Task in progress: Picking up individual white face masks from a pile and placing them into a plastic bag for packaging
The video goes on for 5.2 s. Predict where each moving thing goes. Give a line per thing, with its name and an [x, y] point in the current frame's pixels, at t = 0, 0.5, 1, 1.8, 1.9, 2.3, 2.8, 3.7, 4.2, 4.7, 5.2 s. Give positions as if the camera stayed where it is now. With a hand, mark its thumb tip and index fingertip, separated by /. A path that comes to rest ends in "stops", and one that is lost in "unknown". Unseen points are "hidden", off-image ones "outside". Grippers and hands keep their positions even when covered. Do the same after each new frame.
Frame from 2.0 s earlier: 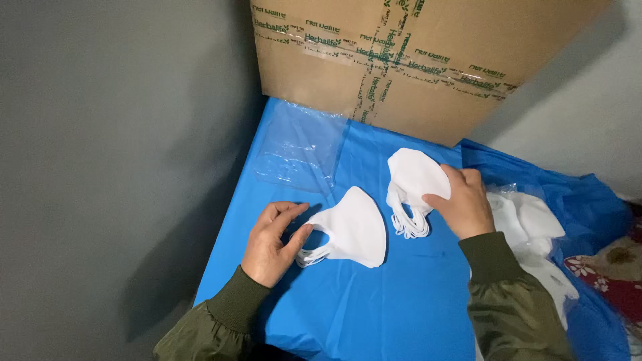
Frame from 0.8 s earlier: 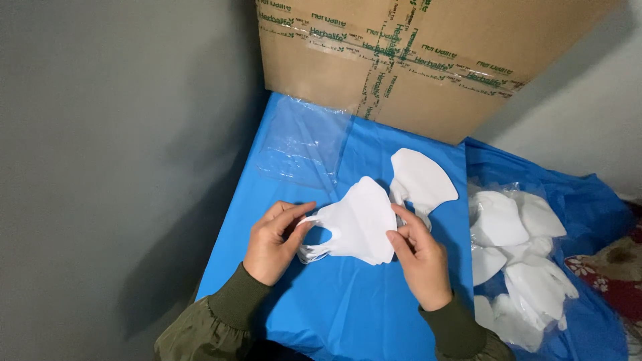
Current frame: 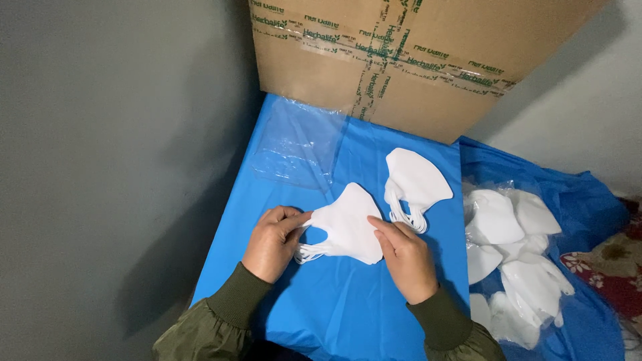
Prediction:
white face mask: [418, 178] [418, 178] [415, 172] [356, 207] [358, 211] [355, 218] [351, 221] [354, 221] [354, 221] hidden hidden
white face mask: hidden hidden hidden [418, 177] [418, 177] [418, 177] [418, 177] [417, 175] [415, 172] [353, 207] [357, 211]
left hand: [303, 226]/[313, 213] [313, 226]/[307, 204] [311, 224]/[306, 205] [318, 238]/[308, 193] [312, 229]/[309, 196] [307, 226]/[310, 204] [303, 230]/[314, 211] [314, 226]/[307, 207] [314, 226]/[307, 206] [317, 251]/[294, 182] [302, 219]/[301, 194]
right hand: [378, 235]/[370, 216] [430, 189]/[445, 166] [424, 191]/[442, 166] [388, 232]/[386, 199] [388, 233]/[391, 199] [384, 235]/[385, 205] [378, 238]/[372, 215] [429, 189]/[449, 167] [439, 183]/[443, 176] [384, 234]/[379, 210] [382, 233]/[389, 199]

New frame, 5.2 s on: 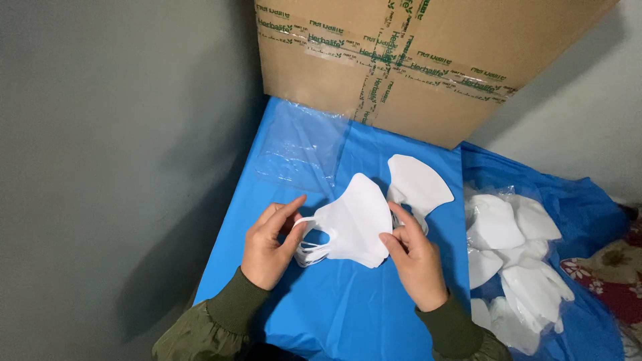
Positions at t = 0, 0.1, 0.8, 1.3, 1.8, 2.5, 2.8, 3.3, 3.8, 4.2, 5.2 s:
white face mask: [419, 183] [419, 183] [419, 183] [419, 183] [419, 183] [422, 174] [364, 207] [358, 220] [354, 224] stops
left hand: [304, 223]/[304, 198] [306, 225]/[305, 200] [308, 240]/[310, 209] [313, 239]/[307, 208] [316, 233]/[309, 212] [315, 230]/[310, 206] [318, 257]/[308, 194] [309, 227]/[312, 205] [310, 238]/[310, 207] [302, 233]/[313, 214] [308, 225]/[309, 207]
right hand: [384, 238]/[390, 204] [382, 239]/[389, 205] [379, 243]/[375, 217] [396, 234]/[391, 208] [430, 196]/[451, 171] [446, 181]/[453, 177] [398, 236]/[397, 208] [385, 238]/[390, 206] [379, 242]/[378, 217] [379, 241]/[374, 220] [423, 197]/[447, 168]

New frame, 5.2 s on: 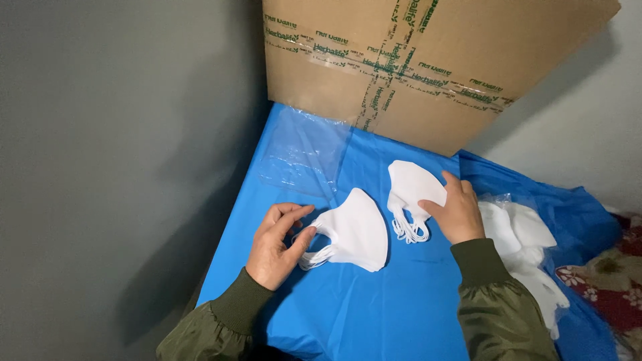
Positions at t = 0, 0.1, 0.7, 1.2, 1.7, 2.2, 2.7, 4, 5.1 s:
white face mask: [416, 187] [417, 184] [420, 183] [359, 217] [358, 226] [355, 229] [357, 229] hidden hidden
white face mask: hidden hidden hidden [419, 190] [419, 190] [419, 190] [419, 190] [363, 209] [354, 228]
left hand: [311, 228]/[312, 210] [311, 229]/[312, 211] [312, 227]/[312, 207] [313, 232]/[298, 188] [312, 232]/[314, 210] [306, 236]/[317, 213] [315, 235]/[312, 210] [316, 251]/[306, 194] [307, 235]/[322, 214]
right hand: [422, 202]/[446, 175] [422, 202]/[445, 174] [439, 189]/[444, 185] [386, 236]/[389, 207] [385, 239]/[385, 214] [382, 242]/[374, 224] [425, 211]/[425, 195] [399, 231]/[399, 208] [381, 245]/[373, 226]

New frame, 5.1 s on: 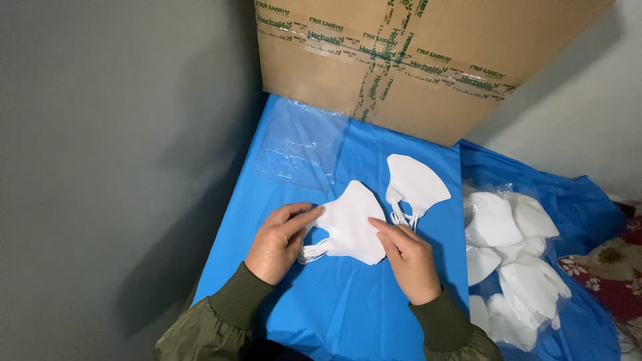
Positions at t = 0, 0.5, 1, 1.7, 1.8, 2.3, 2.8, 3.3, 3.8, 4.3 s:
white face mask: [417, 183] [417, 183] [417, 183] [414, 182] [419, 176] [361, 211] [357, 219] stops
left hand: [305, 229]/[321, 208] [312, 233]/[317, 205] [314, 227]/[309, 197] [314, 225]/[311, 198] [316, 229]/[312, 200] [302, 219]/[304, 195] [309, 229]/[312, 205] [308, 228]/[318, 213] [314, 230]/[310, 198] [313, 224]/[308, 196]
right hand: [381, 238]/[372, 219] [396, 232]/[389, 217] [425, 195]/[445, 167] [437, 186]/[441, 181] [443, 183]/[447, 177] [392, 232]/[395, 202] [383, 236]/[385, 209] [382, 237]/[377, 216] [429, 199]/[438, 178] [425, 197]/[445, 165]

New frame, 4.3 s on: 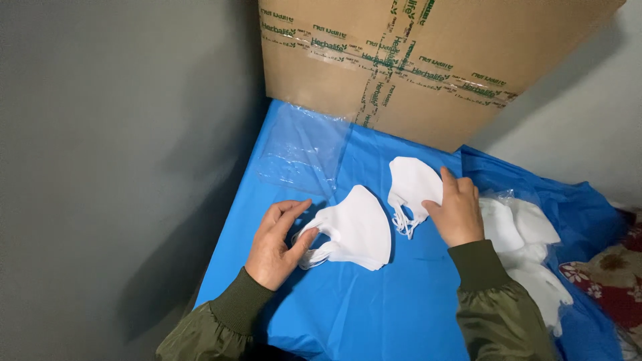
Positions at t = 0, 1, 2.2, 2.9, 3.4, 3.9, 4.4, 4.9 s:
white face mask: [416, 183] [366, 217] [358, 226] [361, 227] [361, 227] hidden hidden hidden
white face mask: hidden [418, 187] [418, 187] [416, 186] [421, 180] [368, 214] [361, 224] [359, 226]
left hand: [315, 229]/[311, 201] [303, 223]/[308, 204] [316, 237]/[324, 216] [316, 228]/[318, 208] [318, 231]/[318, 205] [309, 226]/[310, 201] [313, 230]/[318, 210] [309, 236]/[323, 216]
right hand: [427, 202]/[447, 171] [396, 237]/[405, 203] [397, 237]/[391, 219] [428, 200]/[444, 176] [446, 200]/[445, 190] [396, 234]/[403, 203] [387, 241]/[390, 215] [384, 241]/[381, 221]

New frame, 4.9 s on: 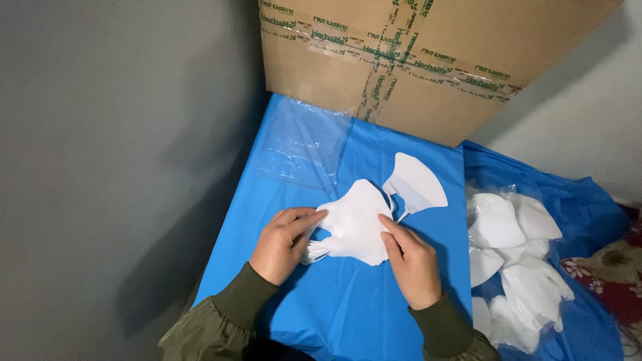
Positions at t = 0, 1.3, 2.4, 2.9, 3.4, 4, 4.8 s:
white face mask: [417, 183] [420, 178] [369, 217] [359, 221] hidden hidden hidden
stack of white face masks: [359, 226] [359, 226] [359, 226] [359, 226] [362, 223] [375, 237] [356, 275]
left hand: [309, 232]/[323, 211] [323, 233]/[314, 198] [317, 223]/[322, 201] [306, 228]/[315, 205] [368, 214]/[338, 198] [361, 249]/[350, 223] [354, 281]/[345, 258]
right hand: [385, 237]/[382, 216] [440, 186]/[444, 187] [393, 236]/[396, 208] [385, 240]/[383, 216] [381, 237]/[399, 207] [381, 258]/[405, 211] [359, 297]/[389, 244]

